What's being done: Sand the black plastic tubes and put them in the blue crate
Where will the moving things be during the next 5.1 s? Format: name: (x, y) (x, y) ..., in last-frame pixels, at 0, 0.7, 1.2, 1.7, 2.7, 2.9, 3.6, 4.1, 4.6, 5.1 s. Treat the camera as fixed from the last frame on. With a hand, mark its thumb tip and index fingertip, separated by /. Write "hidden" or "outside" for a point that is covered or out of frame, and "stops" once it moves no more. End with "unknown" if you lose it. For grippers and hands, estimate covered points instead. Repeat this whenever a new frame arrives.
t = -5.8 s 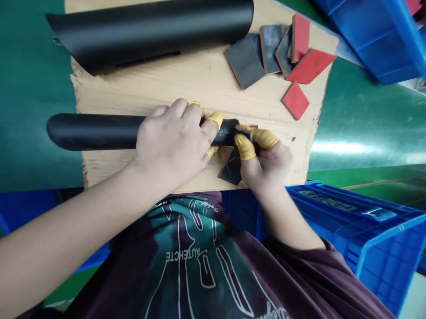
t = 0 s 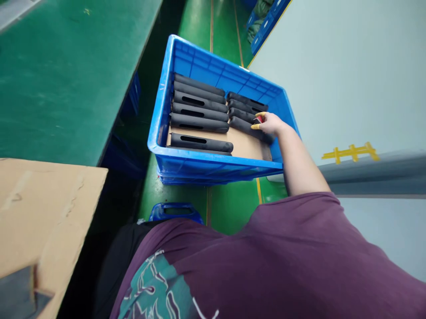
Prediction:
grey and red sanding pad: (260, 120) (188, 167) outside outside outside outside outside outside outside outside

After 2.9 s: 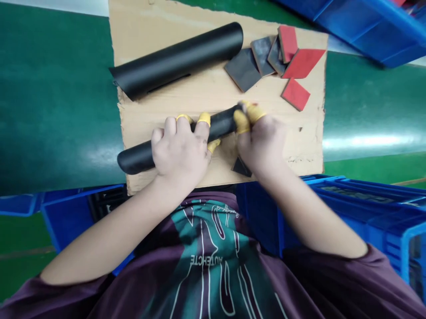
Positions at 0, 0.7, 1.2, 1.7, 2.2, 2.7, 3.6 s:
grey and red sanding pad: (244, 110) (232, 111) (232, 110) (220, 126) (233, 125) (246, 101) (234, 113)

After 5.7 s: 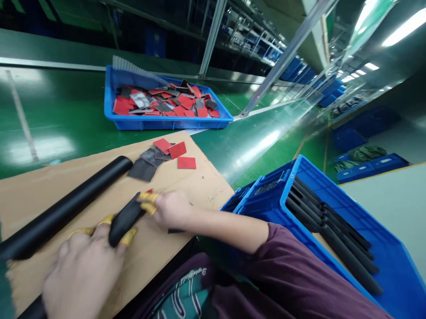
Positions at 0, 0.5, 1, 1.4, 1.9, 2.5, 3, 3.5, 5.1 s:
matte black slotted tube: (83, 261) (103, 254) (99, 265) (104, 270) (122, 256) (132, 250) (125, 257) (140, 241) (150, 246)
grey and red sanding pad: (146, 197) (160, 198) (163, 192) (133, 233) (126, 261) (165, 178) (128, 263) hidden (161, 221)
left hand: (118, 231)/(113, 231) (116, 256)/(106, 237) outside outside outside/(98, 308) outside/(96, 303) outside outside/(99, 304) outside/(124, 290)
right hand: (142, 216)/(143, 204) (146, 220)/(143, 209) (147, 221)/(147, 207) (108, 282)/(106, 261) (119, 278)/(115, 263) (150, 203)/(152, 201) (123, 285)/(119, 263) unknown

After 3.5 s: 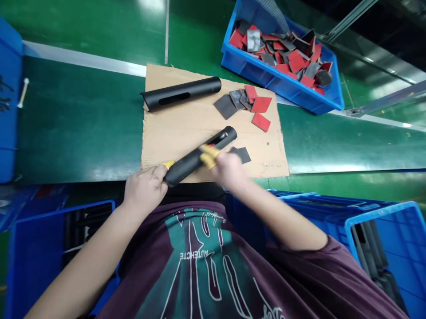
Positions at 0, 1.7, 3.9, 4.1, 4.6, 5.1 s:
matte black slotted tube: (200, 156) (209, 162) (171, 146) (186, 155) (322, 218) outside
grey and red sanding pad: hidden (211, 157) hidden (249, 148) stops
left hand: (160, 179)/(165, 174) (174, 183)/(181, 176) (162, 195)/(143, 199) (161, 203)/(157, 199) (283, 231)/(261, 223) (240, 173)/(233, 166)

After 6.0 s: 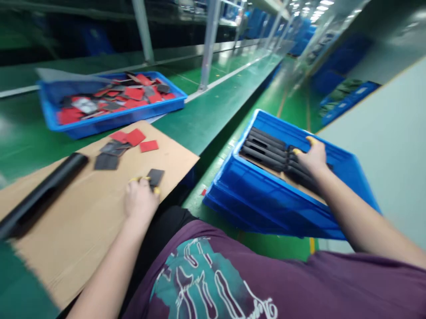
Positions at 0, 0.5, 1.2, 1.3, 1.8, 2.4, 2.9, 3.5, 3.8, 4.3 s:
glossy black slotted tube: (41, 197) (41, 197) (46, 194) (44, 195) (100, 227) (108, 238) (111, 240) (115, 237) stops
grey and red sanding pad: (156, 176) (16, 252) outside stops
pair of grey sanding pads: (150, 184) (13, 269) outside stops
red square sanding pad: (149, 146) (149, 146) (152, 150) (154, 145) (156, 145) (148, 188) (149, 190) (154, 189) (153, 193) (154, 194)
left hand: (155, 190)/(149, 184) (20, 260)/outside (57, 205)/(32, 198) (57, 206)/(36, 199) (106, 240)/(93, 227) (138, 211)/(129, 207) (136, 215)/(134, 207) stops
right hand: (288, 151)/(295, 136) (163, 163)/(162, 145) (140, 152)/(145, 149) (145, 141)/(148, 149) (147, 145)/(153, 143) (136, 193)/(135, 181) (138, 196)/(135, 181) (140, 196)/(140, 189) stops

